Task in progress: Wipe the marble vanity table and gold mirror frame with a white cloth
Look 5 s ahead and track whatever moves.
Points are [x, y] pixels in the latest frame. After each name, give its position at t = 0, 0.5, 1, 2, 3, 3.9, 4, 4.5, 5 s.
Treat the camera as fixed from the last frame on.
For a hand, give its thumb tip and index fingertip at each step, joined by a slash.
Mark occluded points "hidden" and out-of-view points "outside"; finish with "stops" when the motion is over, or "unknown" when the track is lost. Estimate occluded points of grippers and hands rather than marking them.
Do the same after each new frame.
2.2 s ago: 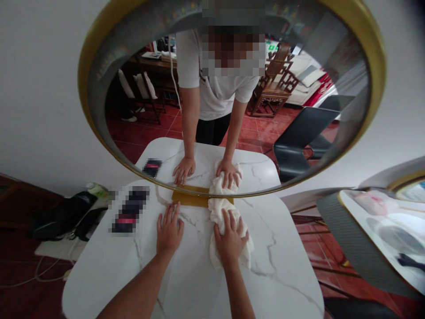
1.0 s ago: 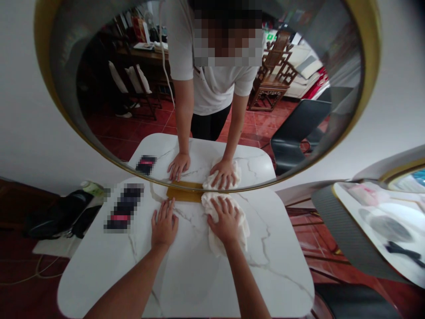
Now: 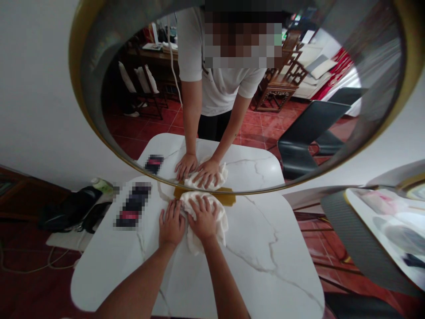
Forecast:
white cloth: [205, 221] [240, 229] [245, 227] [242, 227] [203, 221] [225, 225] [218, 224] [217, 224] [242, 229]
right hand: [189, 214]/[191, 199] [224, 216]/[227, 203] [233, 208]/[236, 196] [233, 208]/[240, 195] [185, 215]/[189, 199] [211, 217]/[215, 201] [203, 216]/[206, 200] [201, 216]/[205, 200] [230, 216]/[234, 202]

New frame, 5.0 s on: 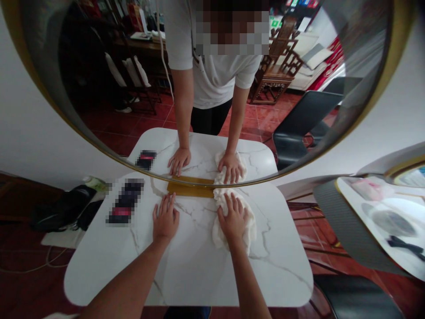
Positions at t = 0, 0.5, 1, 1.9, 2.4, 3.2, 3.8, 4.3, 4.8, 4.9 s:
white cloth: [234, 220] [234, 217] [228, 229] [229, 222] [224, 222] [202, 217] [223, 221] [196, 215] [217, 217] [224, 219]
right hand: [223, 208]/[227, 194] [223, 202]/[228, 189] [216, 219]/[220, 204] [218, 211]/[223, 198] [214, 212]/[220, 198] [189, 211]/[193, 195] [212, 210]/[217, 196] [181, 209]/[187, 193] [203, 208]/[208, 194] [211, 208]/[216, 194]

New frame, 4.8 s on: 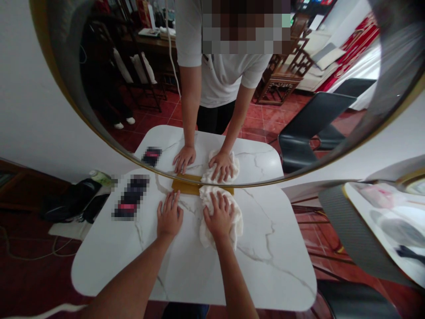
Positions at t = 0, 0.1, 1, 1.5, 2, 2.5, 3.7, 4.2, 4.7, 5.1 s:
white cloth: [221, 217] [228, 219] [200, 213] [218, 215] [235, 219] [238, 217] [236, 219] [231, 222] [202, 215] [206, 216]
right hand: [208, 208]/[213, 193] [216, 208]/[221, 194] [185, 206]/[191, 191] [205, 207]/[210, 193] [224, 207]/[228, 194] [227, 201]/[233, 189] [225, 205]/[230, 191] [220, 210]/[225, 196] [188, 208]/[194, 192] [192, 208]/[197, 192]

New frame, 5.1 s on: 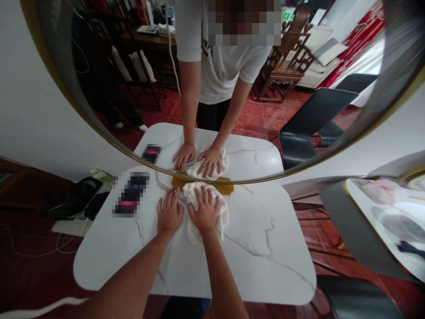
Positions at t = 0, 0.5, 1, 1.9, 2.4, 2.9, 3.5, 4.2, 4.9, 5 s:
white cloth: [206, 212] [235, 217] [216, 213] [233, 217] [213, 212] [214, 217] [237, 215] [234, 221] [234, 213] [234, 213]
right hand: [191, 205]/[197, 189] [222, 205]/[228, 191] [201, 205]/[207, 190] [220, 206]/[225, 192] [199, 205]/[205, 190] [200, 208]/[205, 193] [225, 203]/[230, 188] [222, 212]/[226, 196] [223, 199]/[229, 186] [223, 199]/[229, 185]

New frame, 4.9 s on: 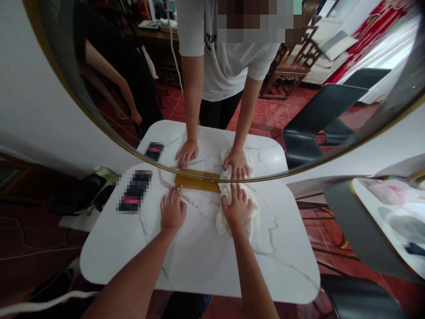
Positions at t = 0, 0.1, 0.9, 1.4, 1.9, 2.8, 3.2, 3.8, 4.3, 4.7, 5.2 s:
white cloth: [238, 211] [238, 211] [234, 219] [235, 215] [224, 214] [217, 213] [238, 217] [221, 214] [204, 208] [226, 213] [237, 217]
right hand: [227, 198]/[233, 184] [227, 197]/[233, 183] [226, 205]/[233, 191] [226, 199]/[232, 186] [212, 204]/[219, 190] [203, 204]/[208, 188] [227, 204]/[233, 191] [209, 203]/[216, 188] [190, 201]/[195, 186] [213, 203]/[218, 188] [226, 203]/[231, 190]

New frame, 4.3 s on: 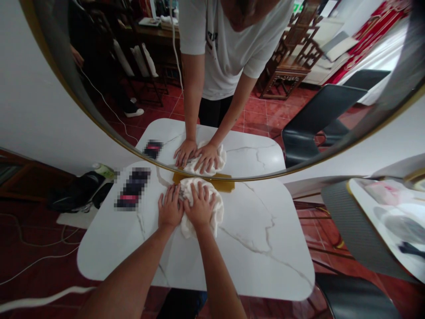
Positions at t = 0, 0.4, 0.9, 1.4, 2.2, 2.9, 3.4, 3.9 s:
white cloth: [201, 206] [223, 211] [235, 216] [219, 211] [184, 211] [186, 204] [174, 199] [173, 204]
left hand: [182, 200]/[180, 185] [180, 200]/[180, 185] [179, 200]/[179, 184] [178, 199]/[177, 183] [176, 203]/[174, 187] [183, 196]/[182, 182] [180, 188]/[182, 171] [183, 198]/[190, 178]
right hand: [187, 199]/[193, 184] [211, 201]/[216, 187] [224, 201]/[229, 188] [212, 198]/[221, 186] [214, 198]/[221, 185] [220, 205]/[227, 190] unknown

